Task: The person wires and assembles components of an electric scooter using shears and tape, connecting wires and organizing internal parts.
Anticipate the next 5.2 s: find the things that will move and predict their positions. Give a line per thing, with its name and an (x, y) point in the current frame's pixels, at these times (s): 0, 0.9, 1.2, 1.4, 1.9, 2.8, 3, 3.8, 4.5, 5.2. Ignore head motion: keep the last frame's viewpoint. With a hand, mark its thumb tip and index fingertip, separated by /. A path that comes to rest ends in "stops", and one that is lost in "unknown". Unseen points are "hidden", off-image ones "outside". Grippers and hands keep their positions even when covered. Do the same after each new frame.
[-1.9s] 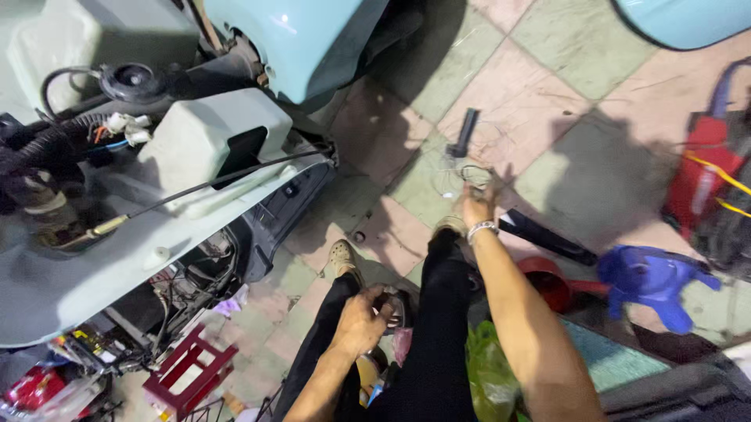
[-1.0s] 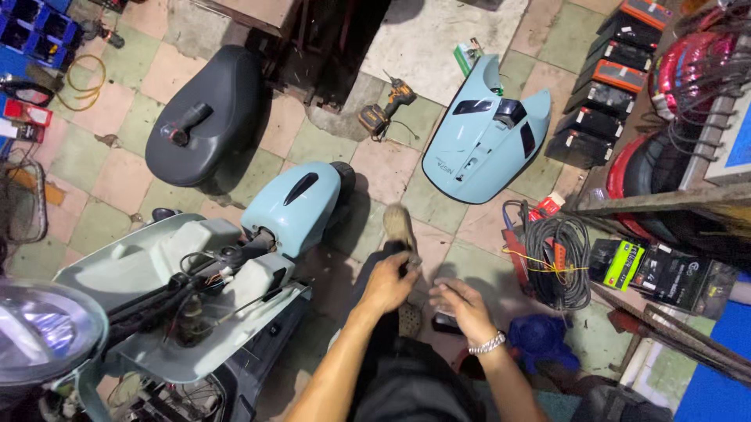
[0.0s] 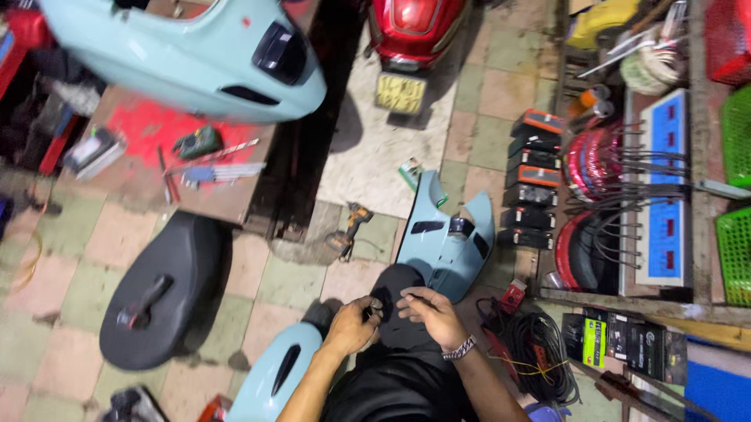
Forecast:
left hand: (378, 315)/(378, 306) (443, 83)/(446, 83) (475, 49)/(474, 52) (507, 20)/(502, 22) outside outside outside outside outside outside
right hand: (411, 297)/(403, 293) (467, 93)/(460, 97) (495, 63)/(487, 70) (524, 17)/(516, 26) outside outside outside outside outside outside

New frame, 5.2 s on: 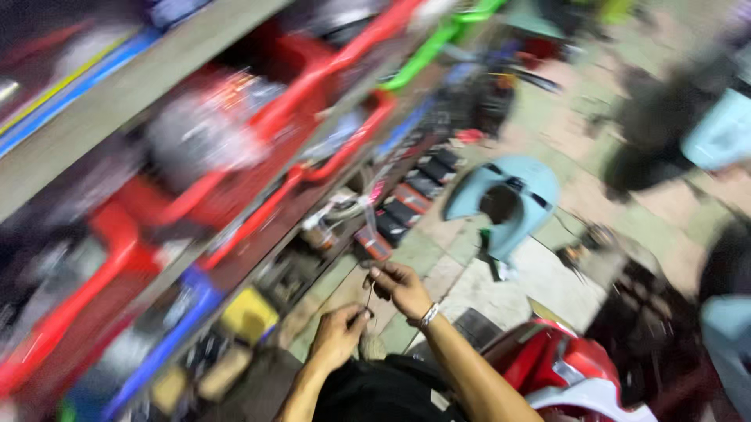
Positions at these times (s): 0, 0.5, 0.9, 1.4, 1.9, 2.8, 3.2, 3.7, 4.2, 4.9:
long thin black wire: (370, 294) (506, 211) (625, 154) (680, 125) outside (683, 123) outside (705, 67) (715, 68) (734, 55)
left hand: (367, 312)/(364, 310) (488, 226)/(479, 229) (532, 139)/(524, 144) (546, 104)/(538, 107) (627, 71)/(627, 72) (652, 117)/(647, 118) (671, 80)/(668, 86) (713, 51)/(708, 60) (730, 52)/(722, 61) (750, 37)/(743, 45)
right hand: (377, 271)/(365, 268) (543, 199)/(534, 195) (749, 164)/(737, 166) outside outside outside outside (702, 73)/(694, 74) (703, 71)/(697, 75) (724, 60)/(717, 63)

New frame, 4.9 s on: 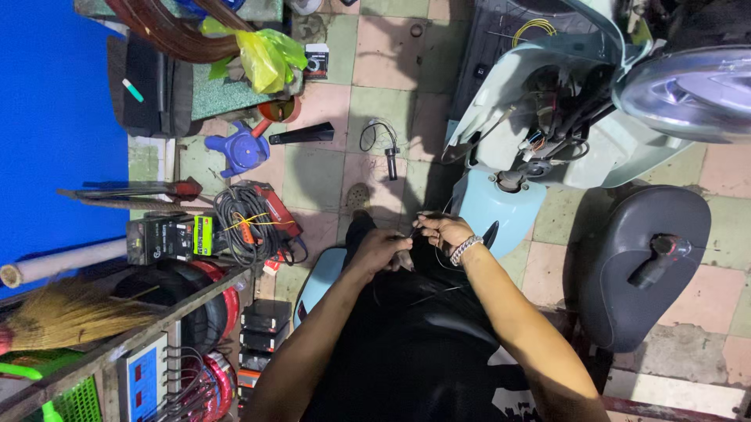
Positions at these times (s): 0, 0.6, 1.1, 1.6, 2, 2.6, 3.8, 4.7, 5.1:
long thin black wire: (418, 238) (430, 275) (504, 174) (575, 83) (623, 38) (455, 259) (346, 238) (342, 198) (361, 150)
left hand: (410, 239)/(411, 245) (428, 230)/(422, 231) (488, 168)/(490, 172) (516, 105)/(523, 105) (512, 111)/(516, 112) (449, 227)/(448, 229) (330, 232)/(334, 227) (340, 202)/(339, 199) (341, 168)/(338, 167)
right hand: (423, 217)/(420, 216) (431, 212)/(429, 209) (528, 172)/(521, 170) (654, 27)/(659, 26) unknown

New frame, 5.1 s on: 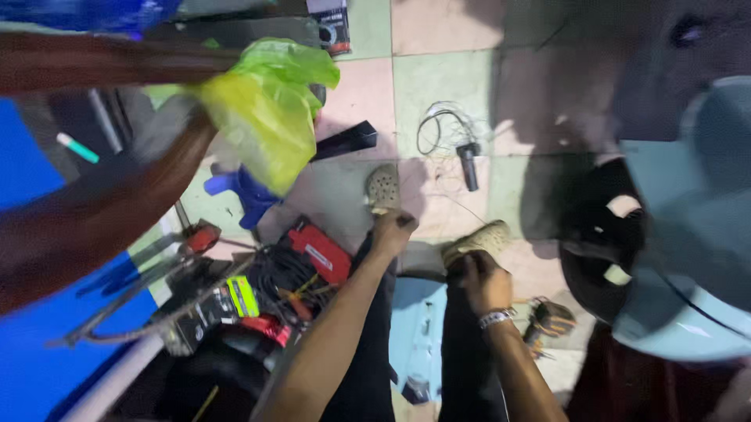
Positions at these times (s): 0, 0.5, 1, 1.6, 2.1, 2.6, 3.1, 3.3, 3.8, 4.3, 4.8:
black throttle grip with cable: (467, 159) (469, 169) (453, 166) (437, 209) (461, 273) (487, 273) (466, 309) (469, 323) (440, 215) (422, 115) (422, 115)
long thin black wire: (452, 209) (454, 186) (461, 188) (470, 206) (476, 212) (485, 304) (467, 215) (462, 212) (478, 212) (467, 201) (456, 200)
left hand: (417, 229)/(411, 225) (429, 130)/(424, 124) (437, 193)/(436, 194) (457, 336)/(455, 336) (461, 351)/(461, 347) (428, 298)/(426, 296) (409, 250)/(439, 261) (417, 260)/(427, 265) (411, 158)/(417, 160) (399, 180)/(391, 178) (410, 219)/(404, 208)
right hand: (466, 262)/(467, 259) (456, 235)/(460, 232) (471, 230)/(467, 227) (447, 254)/(442, 262) (464, 300)/(464, 305) (492, 329)/(489, 330) (486, 384)/(487, 376) (488, 387)/(491, 372) (492, 347)/(494, 344) (492, 334)/(491, 336) (488, 323)/(487, 319)

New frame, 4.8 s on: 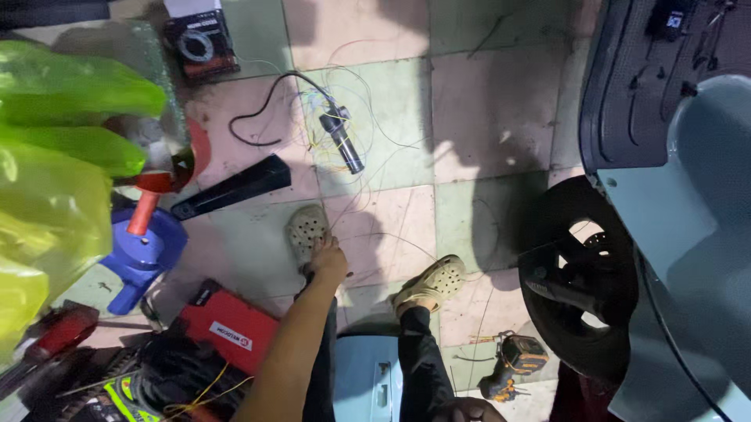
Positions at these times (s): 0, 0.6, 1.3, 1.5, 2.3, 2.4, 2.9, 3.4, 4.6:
long thin black wire: (397, 238) outside outside outside hidden hidden hidden hidden hidden
left hand: (346, 264)/(338, 249) outside unknown
right hand: (451, 405)/(449, 397) outside/(435, 408) outside outside unknown

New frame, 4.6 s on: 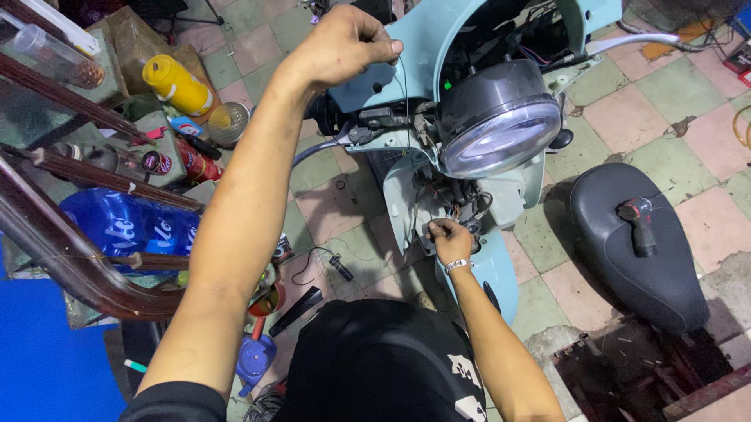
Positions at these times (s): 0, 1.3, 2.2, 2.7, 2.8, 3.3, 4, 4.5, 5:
long thin black wire: (408, 131) (411, 269) outside outside outside outside outside outside outside
left hand: (400, 51)/(389, 60) (417, 234)/(410, 245) outside outside outside outside outside outside outside
right hand: (432, 225)/(431, 226) (416, 289)/(417, 288) outside outside outside outside outside outside outside

